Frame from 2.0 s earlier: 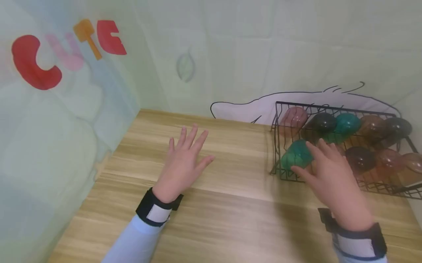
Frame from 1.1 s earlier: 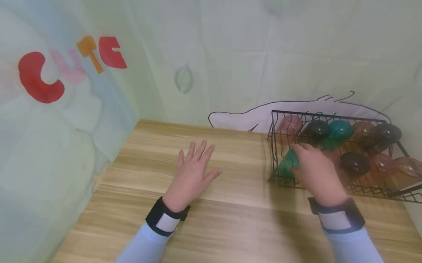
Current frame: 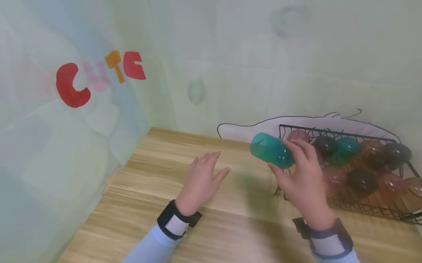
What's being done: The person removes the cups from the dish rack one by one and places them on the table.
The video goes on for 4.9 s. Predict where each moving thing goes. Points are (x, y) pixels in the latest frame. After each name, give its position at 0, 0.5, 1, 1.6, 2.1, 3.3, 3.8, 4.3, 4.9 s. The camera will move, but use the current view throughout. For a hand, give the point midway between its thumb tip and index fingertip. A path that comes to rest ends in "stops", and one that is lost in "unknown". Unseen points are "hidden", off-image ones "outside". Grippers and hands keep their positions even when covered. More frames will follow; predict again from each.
teal translucent cup: (272, 150) (251, 155) (246, 153) (237, 152) (211, 144) (169, 141) stops
left hand: (217, 160) (224, 153) (230, 152) (226, 147) (201, 142) (162, 138) (161, 139) (165, 131) (204, 147)
right hand: (269, 154) (248, 162) (243, 163) (236, 166) (239, 166) (246, 168) (246, 169) (262, 162) (304, 163)

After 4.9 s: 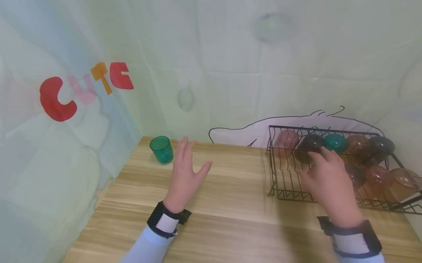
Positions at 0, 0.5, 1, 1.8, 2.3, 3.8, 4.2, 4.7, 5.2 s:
pink translucent cup: (317, 178) (317, 178) (313, 181) (309, 164) (269, 159) (236, 167) (234, 167) (222, 163) (195, 152)
left hand: (196, 152) (216, 171) (220, 180) (220, 177) (221, 174) (223, 164) (219, 162) (211, 159) (189, 149)
right hand: (295, 161) (302, 167) (303, 171) (298, 161) (265, 158) (235, 172) (232, 174) (234, 176) (236, 176)

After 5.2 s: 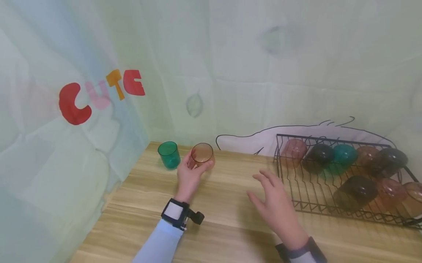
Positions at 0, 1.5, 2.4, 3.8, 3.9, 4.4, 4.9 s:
pink translucent cup: (203, 157) (190, 156) stops
dark smoky translucent cup: (355, 193) (355, 193) (355, 193) (355, 193) (355, 193) (355, 193) (344, 188)
left hand: (196, 154) (184, 154) (181, 156) (227, 174) (229, 176) (233, 183) (233, 185)
right hand: (243, 183) (242, 183) (262, 179) (333, 174) (333, 175) (330, 180) (327, 182)

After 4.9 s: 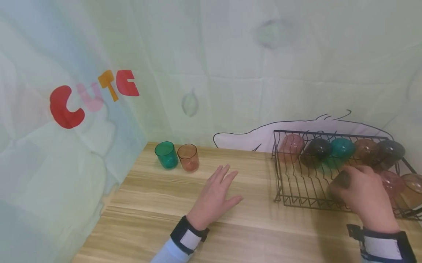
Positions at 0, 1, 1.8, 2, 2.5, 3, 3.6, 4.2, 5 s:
dark smoky translucent cup: (341, 184) (316, 168) (265, 165) (253, 166) (245, 167) (240, 169) (237, 169) (228, 161) (213, 159)
left hand: (231, 183) (226, 177) (230, 177) (230, 176) (228, 171) (227, 167) (224, 164) (218, 159) (205, 157)
right hand: (326, 177) (307, 161) (256, 164) (246, 167) (239, 171) (235, 178) (233, 179) (242, 174) (235, 179)

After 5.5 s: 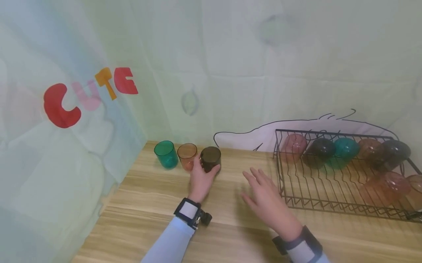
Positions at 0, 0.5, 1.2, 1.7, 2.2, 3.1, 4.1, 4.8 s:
pink translucent cup: (386, 188) (386, 188) (386, 188) (386, 188) (375, 192) (323, 165) (255, 172) (250, 170)
left hand: (203, 158) (206, 159) (233, 170) (237, 186) (234, 185) (233, 178) (236, 177) (227, 170)
right hand: (235, 182) (251, 172) (342, 167) (361, 179) (357, 183) (303, 155) (248, 167) (245, 172)

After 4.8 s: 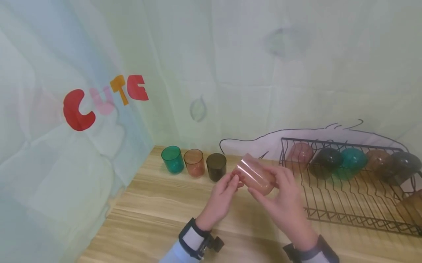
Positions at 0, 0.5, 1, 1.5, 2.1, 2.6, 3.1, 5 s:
pink translucent cup: (255, 174) (252, 176) (248, 177) (245, 175) (244, 171) (237, 169) stops
left hand: (233, 175) (233, 173) (234, 174) (237, 174) (235, 171) (228, 169) (226, 167) (234, 180)

